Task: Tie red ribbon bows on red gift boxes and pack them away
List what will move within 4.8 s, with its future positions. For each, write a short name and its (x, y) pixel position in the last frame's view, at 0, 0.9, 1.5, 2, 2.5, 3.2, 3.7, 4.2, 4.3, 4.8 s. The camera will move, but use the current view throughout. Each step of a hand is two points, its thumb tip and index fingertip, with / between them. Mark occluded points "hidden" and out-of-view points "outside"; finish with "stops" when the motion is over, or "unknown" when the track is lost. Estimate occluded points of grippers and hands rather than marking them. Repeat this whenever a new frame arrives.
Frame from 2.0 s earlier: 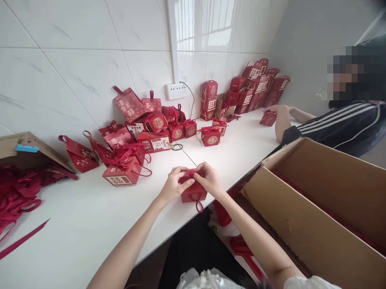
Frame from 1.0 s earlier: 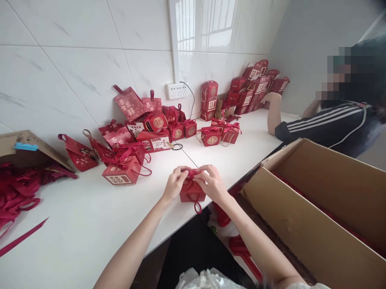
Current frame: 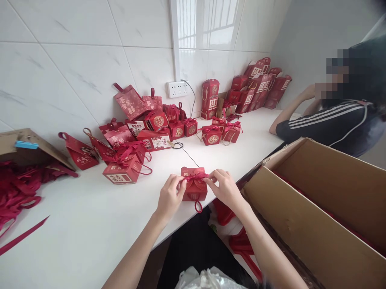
red gift box with ribbon bow and red cord handle: (194, 185) (194, 185) (193, 185) (194, 188) (196, 189) (197, 193) (197, 192) stops
left hand: (184, 182)/(186, 182) (185, 181)/(185, 187) (181, 179)/(181, 185) (191, 179)/(188, 178) (190, 183)/(191, 181) (191, 183)/(195, 185) (193, 181)/(194, 185) (193, 182)/(198, 179) stops
right hand: (205, 178)/(209, 183) (202, 176)/(208, 184) (208, 177)/(212, 185) (184, 170)/(184, 172) (180, 173)/(180, 176) (180, 168)/(179, 171) (209, 172)/(208, 185) (210, 163)/(213, 170) (208, 175)/(211, 181) (203, 182)/(206, 186)

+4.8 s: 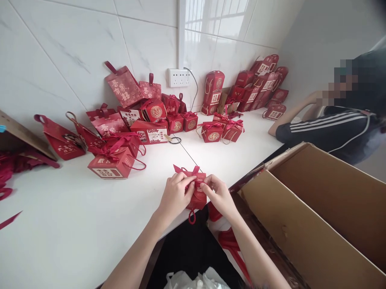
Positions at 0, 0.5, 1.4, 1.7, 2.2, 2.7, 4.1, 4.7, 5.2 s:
left hand: (192, 183)/(197, 178) (192, 182)/(197, 177) (193, 183)/(197, 176) (193, 183)/(197, 176) (193, 183)/(198, 176) (194, 184)/(199, 177) (184, 183)/(176, 193) (184, 182)/(175, 192) (184, 188)/(195, 183)
right hand: (202, 184)/(205, 188) (204, 182)/(208, 189) (204, 188)/(210, 190) (203, 185)/(205, 193) (202, 184)/(206, 189) (201, 186)/(208, 187) (204, 185)/(210, 196) (217, 169)/(217, 176) (188, 170)/(190, 172)

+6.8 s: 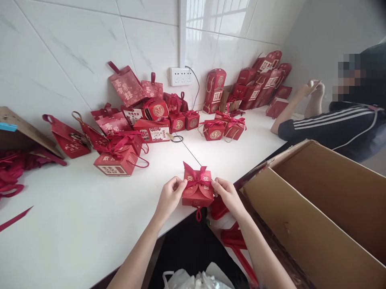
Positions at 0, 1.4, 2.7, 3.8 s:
red gift box with ribbon bow and red cord handle: (198, 189) (190, 181) (382, 219) outside
left hand: (187, 180)/(180, 191) (173, 170)/(171, 161) outside (299, 188)/(293, 191)
right hand: (212, 179)/(218, 192) (201, 184)/(201, 164) (343, 234)/outside outside

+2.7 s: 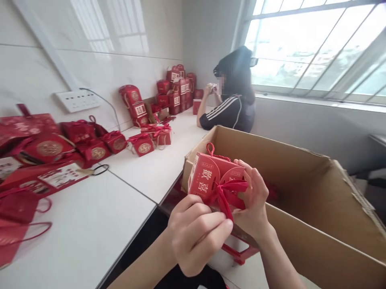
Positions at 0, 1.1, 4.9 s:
red gift box with ribbon bow and red cord handle: (217, 183) (257, 161) hidden
left hand: (224, 232)/(234, 228) (211, 172)/(210, 176) unknown
right hand: (217, 202)/(254, 170) (267, 162)/(269, 152) unknown

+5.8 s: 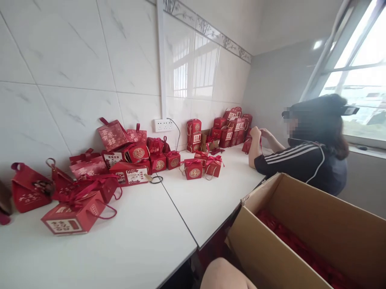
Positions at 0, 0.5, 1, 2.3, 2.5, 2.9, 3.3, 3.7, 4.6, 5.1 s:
red gift box with gold emblem, bow and gold cord handle: (194, 169) (194, 169) (193, 170) (164, 223) (162, 225) (157, 234) (149, 242) (161, 228) (160, 229) (161, 233)

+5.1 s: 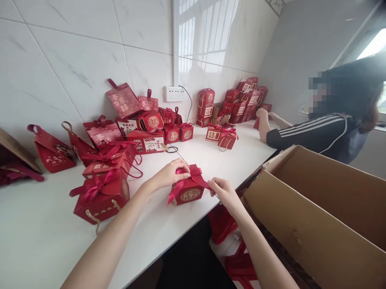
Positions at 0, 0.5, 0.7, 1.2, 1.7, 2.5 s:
left hand: (191, 174)/(190, 176) (190, 171)/(190, 170) (179, 163)/(174, 165) (178, 169)/(173, 180) (176, 172)/(172, 183) (180, 172)/(177, 174)
right hand: (207, 179)/(212, 192) (226, 162)/(225, 173) (200, 161)/(208, 173) (197, 168)/(200, 178) (199, 169)/(198, 177) (197, 196)/(201, 163)

